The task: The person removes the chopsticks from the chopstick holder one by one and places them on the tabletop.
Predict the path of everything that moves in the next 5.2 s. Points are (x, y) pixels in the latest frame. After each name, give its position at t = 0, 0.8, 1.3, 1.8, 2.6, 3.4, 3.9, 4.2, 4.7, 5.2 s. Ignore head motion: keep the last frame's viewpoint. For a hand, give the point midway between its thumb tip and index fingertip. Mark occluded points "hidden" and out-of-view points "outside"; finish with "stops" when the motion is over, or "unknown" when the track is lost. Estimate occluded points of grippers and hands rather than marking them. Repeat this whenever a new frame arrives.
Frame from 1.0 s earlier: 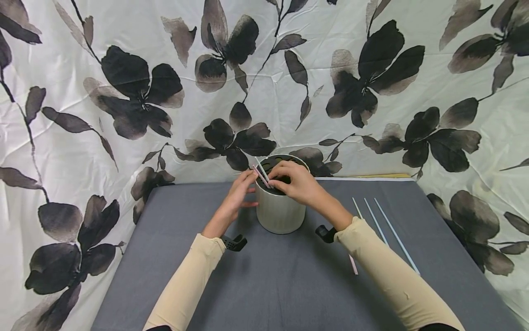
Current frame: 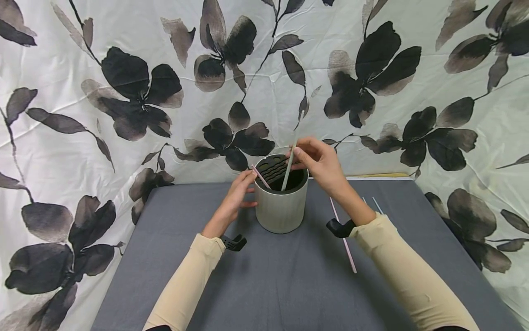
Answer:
pale green chopstick: (291, 159) (323, 154) (339, 182) (349, 206) (355, 228) (356, 235) (356, 234) (353, 227) stops
right hand: (298, 150) (337, 137) (344, 166) (353, 189) (355, 212) (356, 219) (356, 218) (349, 210) (326, 196) (304, 186)

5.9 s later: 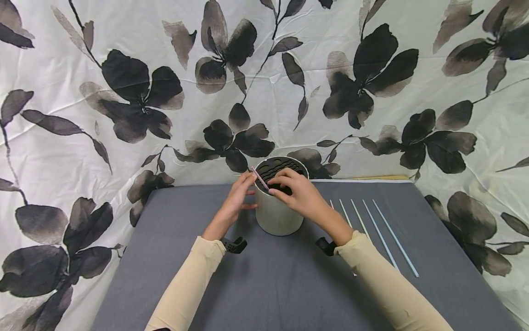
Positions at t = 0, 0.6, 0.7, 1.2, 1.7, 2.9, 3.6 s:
pink chopstick: (262, 181) (264, 178) (266, 177) (280, 170) (306, 152) (321, 195) (324, 220)
right hand: (275, 190) (272, 188) (273, 187) (285, 173) (310, 152) (330, 182) (330, 204)

